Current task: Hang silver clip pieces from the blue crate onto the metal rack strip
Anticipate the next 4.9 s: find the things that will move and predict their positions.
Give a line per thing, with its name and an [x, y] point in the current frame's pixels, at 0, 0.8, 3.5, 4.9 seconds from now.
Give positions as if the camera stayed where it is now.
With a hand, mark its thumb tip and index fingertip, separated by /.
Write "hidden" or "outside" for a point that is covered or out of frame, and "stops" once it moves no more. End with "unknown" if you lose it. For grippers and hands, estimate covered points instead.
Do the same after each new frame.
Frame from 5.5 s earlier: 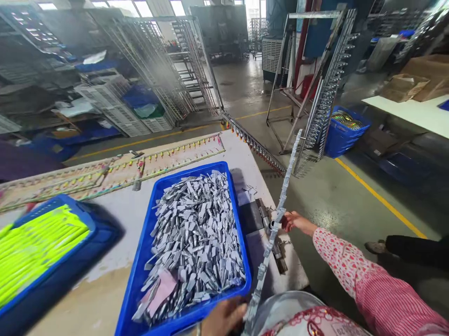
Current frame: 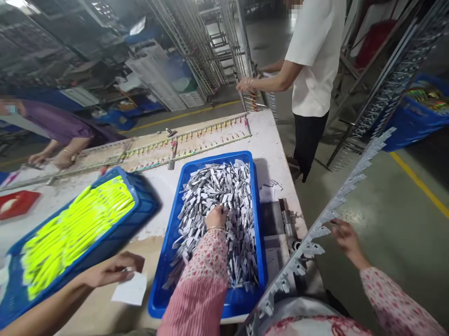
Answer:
silver clip piece: [223, 205] [276, 322] [259, 281] [284, 229]
left hand: [228, 209]/[227, 210] outside/[265, 328] [265, 323]/[263, 281] [294, 248]/[287, 223]

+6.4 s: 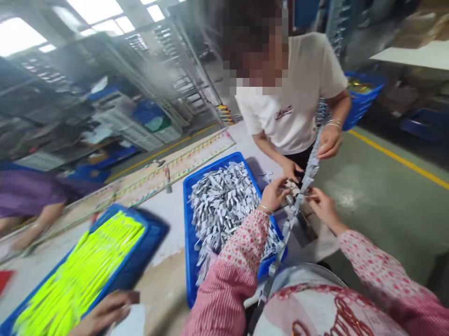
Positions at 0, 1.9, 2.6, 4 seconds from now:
silver clip piece: hidden [290, 238] [277, 209] [296, 191]
left hand: [283, 192]/[284, 181] [284, 245]/[269, 239] [281, 216]/[278, 207] [297, 196]/[300, 187]
right hand: [306, 197]/[305, 191] [297, 242]/[286, 228] [297, 219]/[296, 221] [293, 204]/[292, 203]

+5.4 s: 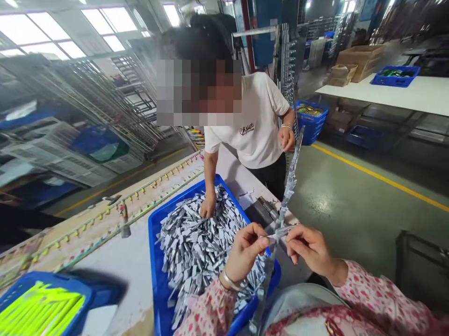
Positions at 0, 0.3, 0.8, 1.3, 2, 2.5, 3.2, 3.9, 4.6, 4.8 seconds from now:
silver clip piece: [278, 234] [290, 247] [288, 246] [248, 220] [268, 216] [272, 221] hidden hidden hidden hidden
silver clip piece: hidden hidden hidden hidden hidden hidden hidden [216, 228] [278, 287] [276, 256]
left hand: [272, 238]/[266, 241] [276, 261]/[269, 260] [274, 249]/[280, 240] [255, 226]/[252, 221] [270, 219]/[268, 216] [272, 222]/[276, 221] [245, 218]/[243, 211] [221, 228]/[221, 228] [274, 308]/[266, 301] [273, 260]/[270, 255]
right hand: [289, 242]/[286, 244] [293, 248]/[289, 239] [291, 250]/[286, 245] [288, 229]/[286, 223] [270, 233]/[273, 231] [269, 236]/[274, 230] [278, 236]/[278, 231] [300, 239]/[296, 240] [287, 277]/[282, 273] [288, 257]/[286, 253]

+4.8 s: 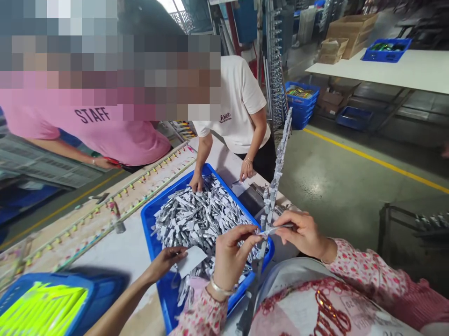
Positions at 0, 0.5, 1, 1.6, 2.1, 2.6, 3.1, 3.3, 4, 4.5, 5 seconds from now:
silver clip piece: [265, 232] [245, 224] [248, 214] [263, 219] hidden hidden hidden hidden hidden hidden hidden
silver clip piece: hidden hidden hidden hidden hidden hidden hidden hidden hidden [224, 227] [274, 295]
left hand: [263, 237]/[260, 232] [251, 228]/[251, 226] [253, 216]/[253, 213] [262, 221]/[268, 218] [221, 231]/[219, 227] [165, 251]/[166, 250] [157, 250]/[160, 257] unknown
right hand: [276, 232]/[275, 229] [271, 224]/[271, 216] [258, 231]/[263, 227] [262, 233]/[264, 226] [278, 230]/[274, 226] [286, 236]/[283, 233] [286, 237]/[284, 234] [287, 238]/[286, 236] [298, 249]/[295, 248] [281, 267]/[272, 243] [278, 283]/[272, 275]

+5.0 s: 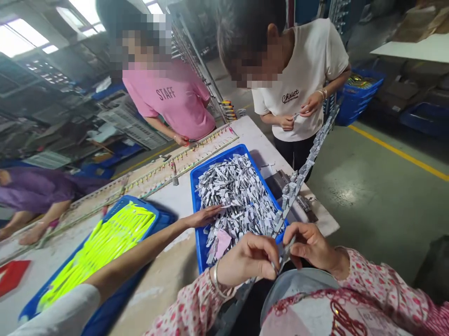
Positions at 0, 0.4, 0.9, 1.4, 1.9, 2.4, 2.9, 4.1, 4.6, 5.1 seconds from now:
silver clip piece: [285, 254] [270, 224] [256, 205] [275, 209] [280, 206] hidden hidden hidden hidden hidden
silver clip piece: hidden hidden hidden hidden hidden hidden [247, 210] [255, 230] [257, 223] [265, 227]
left hand: [280, 272]/[275, 271] [275, 243]/[269, 230] [264, 217]/[263, 213] [276, 208]/[276, 205] [272, 205]/[277, 200] [247, 218]/[254, 214] [243, 213]/[243, 214] [253, 238]/[254, 228] [262, 230]/[258, 225] [269, 230]/[265, 226]
right hand: [290, 248]/[285, 242] [277, 252]/[279, 226] [282, 222]/[283, 217] [274, 219]/[278, 217] [275, 222]/[280, 219] [293, 230]/[291, 226] [290, 240]/[287, 234] [281, 243]/[280, 231] [267, 238]/[274, 234] [268, 236]/[272, 234]

